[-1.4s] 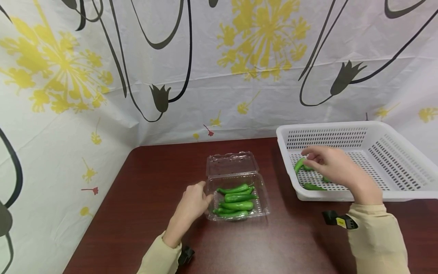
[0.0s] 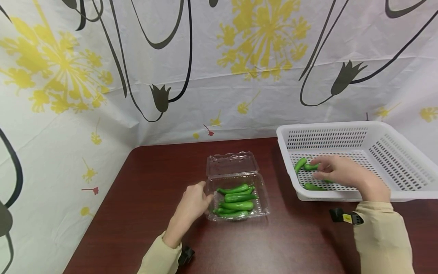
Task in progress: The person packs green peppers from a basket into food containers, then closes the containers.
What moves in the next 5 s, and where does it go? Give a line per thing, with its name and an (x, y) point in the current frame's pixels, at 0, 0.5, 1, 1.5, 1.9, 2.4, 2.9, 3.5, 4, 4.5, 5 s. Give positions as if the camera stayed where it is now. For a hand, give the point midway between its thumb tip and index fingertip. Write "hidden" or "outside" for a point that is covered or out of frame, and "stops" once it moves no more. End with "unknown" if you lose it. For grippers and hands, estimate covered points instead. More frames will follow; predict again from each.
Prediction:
light green pepper: (314, 187) (314, 187) (314, 187) (314, 187) (314, 187) (314, 187) (313, 186) (313, 186) (315, 177) (314, 170) (313, 166)
right hand: (315, 172) (315, 175) (317, 181) (318, 185) (318, 187) (321, 181) (319, 189) (321, 189) (318, 180) (318, 173) (317, 169)

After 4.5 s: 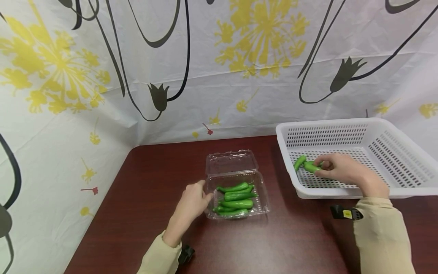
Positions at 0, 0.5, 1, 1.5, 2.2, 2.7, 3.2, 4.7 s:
light green pepper: (313, 168) (313, 164) (311, 161) (307, 161) (300, 161) (293, 163) (287, 166) (274, 170)
right hand: (317, 171) (317, 167) (313, 164) (309, 164) (301, 164) (295, 166) (290, 168) (276, 172)

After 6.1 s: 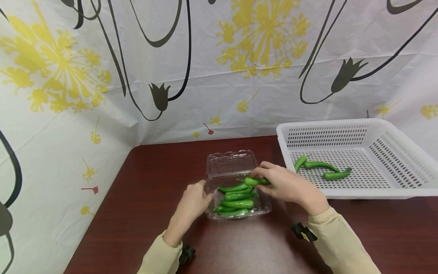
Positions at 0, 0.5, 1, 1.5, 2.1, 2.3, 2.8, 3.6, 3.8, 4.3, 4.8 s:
light green pepper: (256, 182) (250, 187) (246, 193) (243, 198) (239, 199) (238, 201) (236, 204) (238, 209) (239, 210) (245, 210) (245, 210)
right hand: (258, 183) (253, 189) (250, 195) (249, 198) (245, 203) (243, 205) (242, 207) (247, 210) (248, 210) (252, 201) (261, 187)

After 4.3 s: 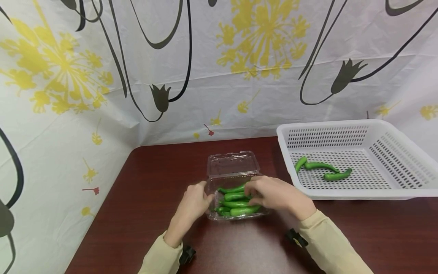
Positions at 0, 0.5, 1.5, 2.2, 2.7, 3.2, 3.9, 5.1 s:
right hand: (252, 202) (261, 187) (280, 172) (287, 167) (291, 164) (296, 162) (304, 161) (309, 169)

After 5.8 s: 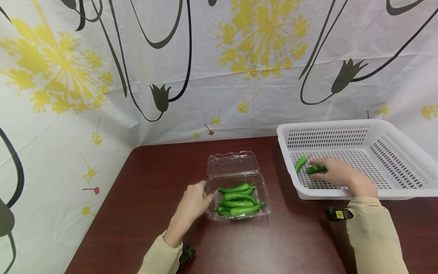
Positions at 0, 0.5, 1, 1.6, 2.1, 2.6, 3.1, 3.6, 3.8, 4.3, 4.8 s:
long curved dark green pepper: (318, 169) (319, 178) (319, 184) (321, 185) (322, 185) (321, 185) (319, 177) (320, 168) (322, 165) (322, 160) (319, 158)
right hand: (314, 170) (321, 177) (322, 180) (324, 182) (328, 185) (327, 187) (323, 181) (322, 171) (323, 168) (323, 162) (320, 160)

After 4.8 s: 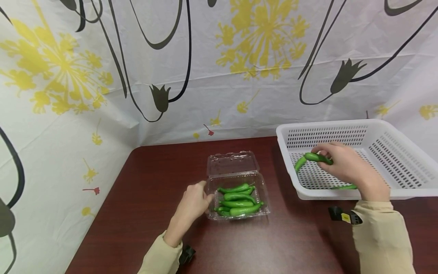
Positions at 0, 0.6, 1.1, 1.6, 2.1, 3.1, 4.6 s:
long curved dark green pepper: (318, 158) (314, 157) (304, 157) (293, 160) (286, 160) (270, 166) (245, 180)
right hand: (319, 160) (315, 158) (306, 157) (293, 159) (287, 162) (271, 166) (249, 179)

